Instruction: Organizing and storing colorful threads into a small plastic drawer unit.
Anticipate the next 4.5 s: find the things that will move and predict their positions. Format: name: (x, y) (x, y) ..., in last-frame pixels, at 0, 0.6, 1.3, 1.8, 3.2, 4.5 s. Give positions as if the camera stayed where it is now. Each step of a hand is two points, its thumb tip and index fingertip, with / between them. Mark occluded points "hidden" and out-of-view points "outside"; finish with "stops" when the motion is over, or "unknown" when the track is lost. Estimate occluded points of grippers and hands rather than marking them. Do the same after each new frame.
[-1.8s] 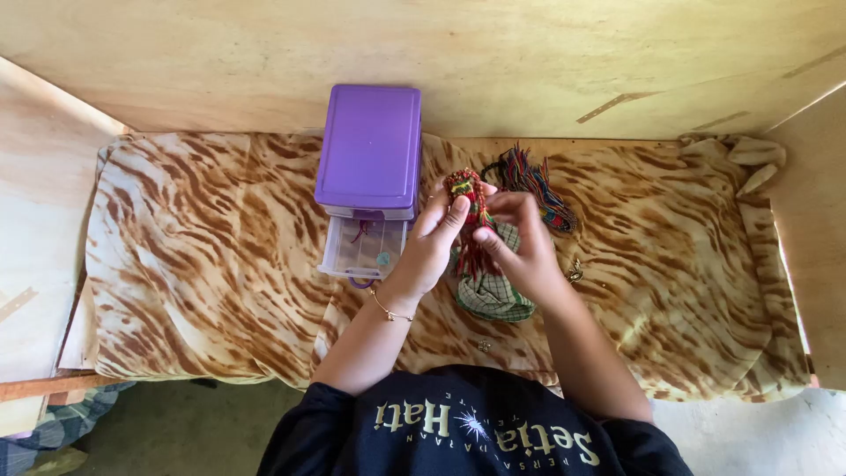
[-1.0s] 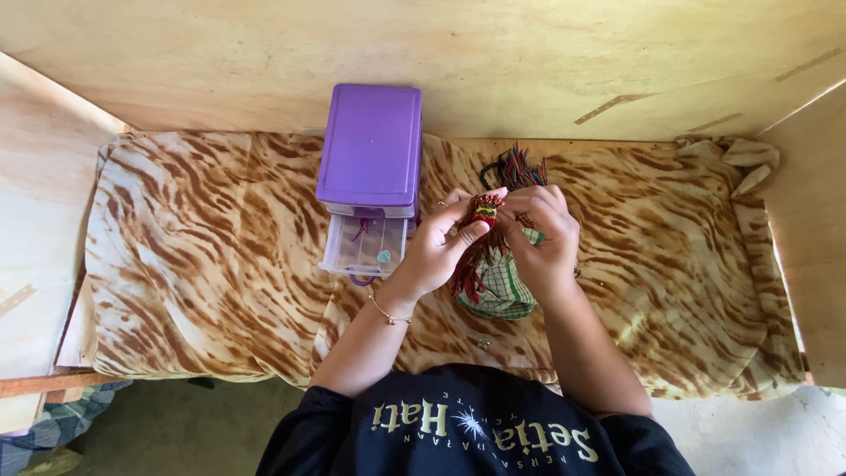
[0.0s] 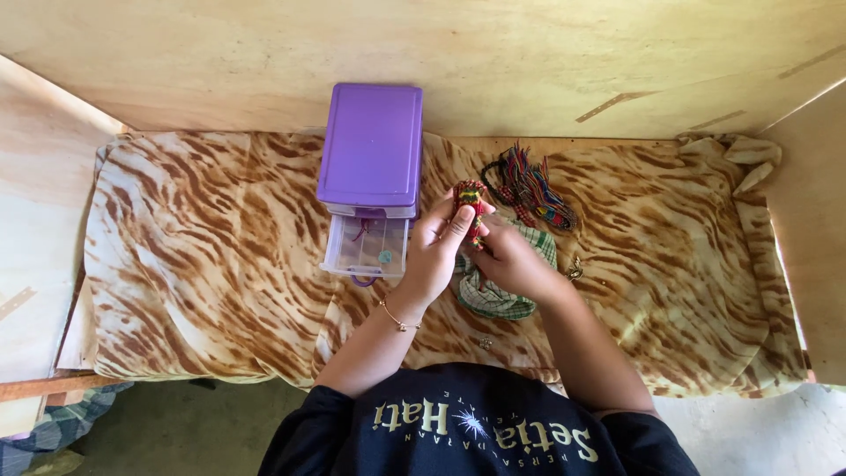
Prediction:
red woven thread bracelet: (469, 208) (488, 224) (485, 227) (492, 237) (494, 237) (458, 229)
left hand: (468, 209)/(487, 210) (483, 227)/(487, 230) (472, 226)/(486, 209) (489, 243)/(488, 240) (489, 254)/(487, 211) (447, 232)/(475, 241)
right hand: (462, 251)/(456, 225) (494, 253)/(482, 243) (478, 250)/(473, 245) (494, 243)/(482, 237) (489, 253)/(480, 236) (465, 205)/(459, 197)

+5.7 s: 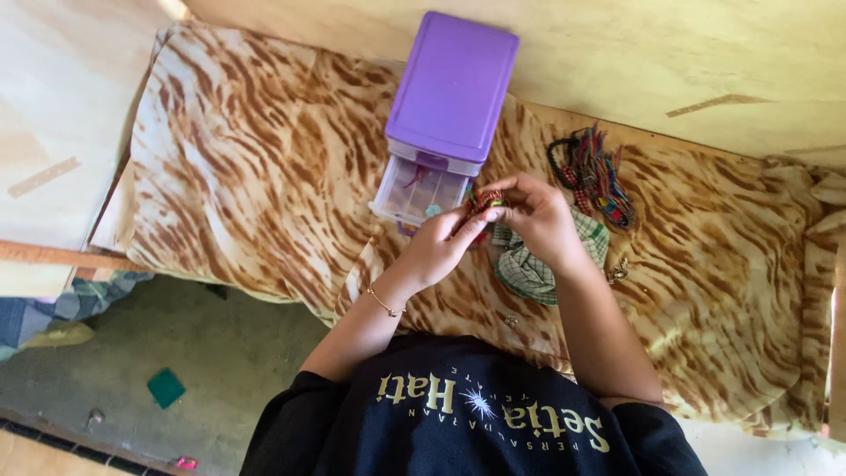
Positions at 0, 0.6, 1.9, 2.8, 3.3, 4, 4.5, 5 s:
red woven thread bracelet: (485, 208) (442, 197) (441, 198) (439, 171) (454, 176) hidden hidden (440, 174)
left hand: (487, 220)/(485, 235) (431, 214)/(428, 208) (437, 246)/(431, 220) (432, 216)/(443, 177) (434, 206)/(437, 162) (424, 203)/(428, 169) stops
right hand: (489, 212)/(488, 190) (430, 191)/(455, 174) (437, 183)/(450, 179) (461, 200)/(449, 161) (452, 216)/(453, 192) (449, 202)/(455, 165) (449, 207)/(446, 165) (450, 216)/(450, 192)

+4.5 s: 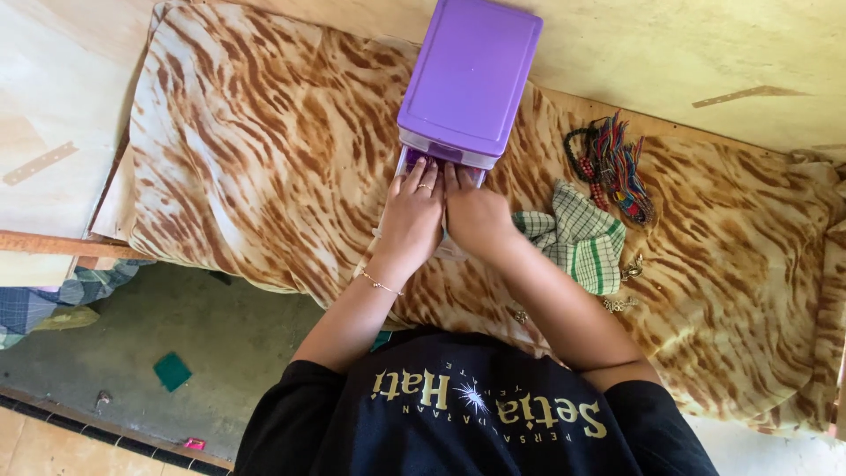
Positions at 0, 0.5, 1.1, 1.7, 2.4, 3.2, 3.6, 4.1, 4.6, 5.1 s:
multicolored striped woven thread bracelet: (619, 169) (619, 169) (619, 169) (619, 169) (619, 169) (619, 169) (619, 169) (619, 169) (633, 170) (643, 173)
green and white checked cloth: (579, 238) (579, 238) (579, 238) (579, 238) (579, 238) (579, 238) (579, 238) (558, 266) (554, 267) (569, 272)
left hand: (429, 205)/(436, 174) (432, 202)/(432, 170) (429, 205)/(435, 171) (430, 203)/(437, 177) (434, 201)/(438, 179) (435, 192)/(440, 168) (493, 211)/(500, 188) (597, 227)/(613, 214) (616, 210)/(638, 196) (641, 196)/(638, 187)
right hand: (457, 206)/(455, 161) (458, 215)/(459, 189) (458, 207)/(459, 172) (459, 219)/(455, 183) (460, 225)/(452, 176) (456, 224)/(456, 176) (517, 222)/(513, 204) (613, 243)/(625, 231) (602, 250)/(621, 238) (603, 268)/(621, 251)

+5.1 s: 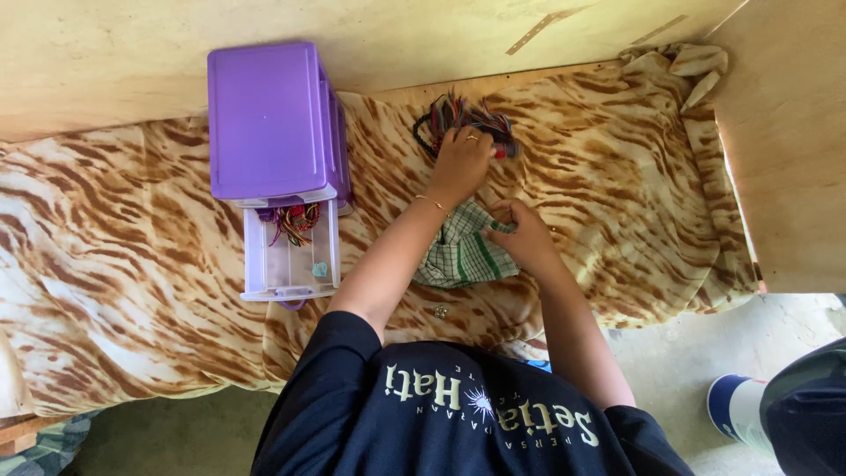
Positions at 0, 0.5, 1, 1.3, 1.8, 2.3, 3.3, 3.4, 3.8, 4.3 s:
multicolored striped woven thread bracelet: (482, 130) (423, 157) (394, 191) (405, 202) (401, 206) (411, 206) (407, 210) (405, 209) (403, 209) (408, 203)
green and white checked cloth: (465, 246) (466, 250) (465, 240) (468, 237) (470, 237) (463, 244) (438, 255) stops
left hand: (493, 150)/(487, 142) (429, 169)/(437, 157) (396, 200)/(401, 184) (408, 211)/(409, 188) (404, 219)/(409, 209) (414, 226)/(422, 214) (403, 228)/(408, 214) (402, 227)/(411, 215) (407, 227)/(408, 210) (409, 219)/(418, 210)
right hand: (483, 233)/(494, 209) (482, 226)/(490, 212) (480, 225)/(490, 201) (482, 219)/(490, 202) (502, 225)/(505, 226) (465, 228)/(454, 205) (418, 233)/(407, 216) (418, 232)/(406, 215) (414, 235)/(406, 214) (414, 230)/(410, 206)

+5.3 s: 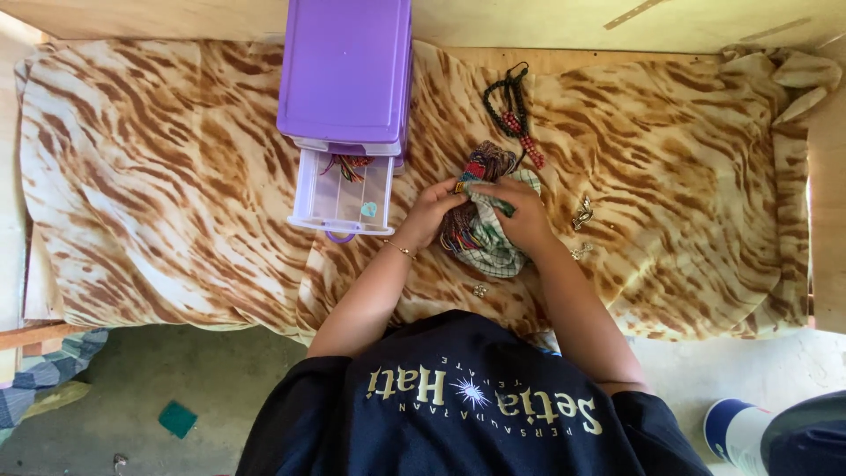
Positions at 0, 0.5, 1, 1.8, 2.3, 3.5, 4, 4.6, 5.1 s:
multicolored striped woven thread bracelet: (471, 173) (474, 178) (477, 180) (478, 187) (481, 191) (483, 193) (494, 173) (490, 164) (488, 158)
left hand: (464, 194)/(475, 180) (464, 195)/(476, 186) (473, 190)/(478, 186) (469, 190)/(474, 184) (473, 195)/(474, 189) (485, 210)/(478, 182) (470, 193)/(460, 174) stops
right hand: (494, 209)/(472, 188) (509, 177)/(519, 170) (504, 174)/(485, 159) (489, 200)/(490, 176) (492, 193)/(490, 180) (498, 205)/(482, 180) (508, 180)/(503, 159) (502, 170)/(515, 143) (482, 186)/(489, 181)

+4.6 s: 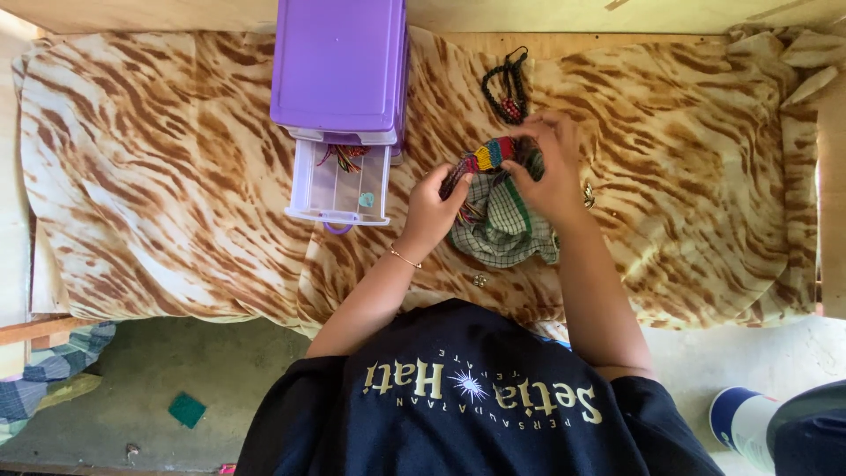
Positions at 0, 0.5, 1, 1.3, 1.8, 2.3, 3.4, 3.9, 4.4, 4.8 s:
multicolored striped woven thread bracelet: (490, 155) (488, 148) (485, 153) (480, 158) (480, 155) (474, 156) (467, 158) (470, 156) (473, 151) (487, 147)
green and white checked cloth: (502, 222) (502, 222) (502, 222) (502, 222) (512, 215) (523, 214) (471, 216) (593, 181) (526, 227) (559, 217)
left hand: (471, 179)/(468, 182) (473, 181)/(473, 179) (472, 186)/(471, 185) (477, 196)/(480, 189) (469, 187)/(470, 173) (452, 192)/(465, 170) (460, 176)/(465, 183) (461, 175)/(466, 165) (461, 171)/(460, 157) (456, 181)/(458, 203)
right hand: (502, 161)/(515, 133) (482, 177)/(489, 172) (483, 179)/(489, 174) (491, 172)/(498, 165) (535, 164)/(545, 168) (572, 169)/(581, 172) (504, 196)/(481, 168) (719, 181)/(735, 169) (548, 171)/(548, 167) (480, 196)/(462, 170)

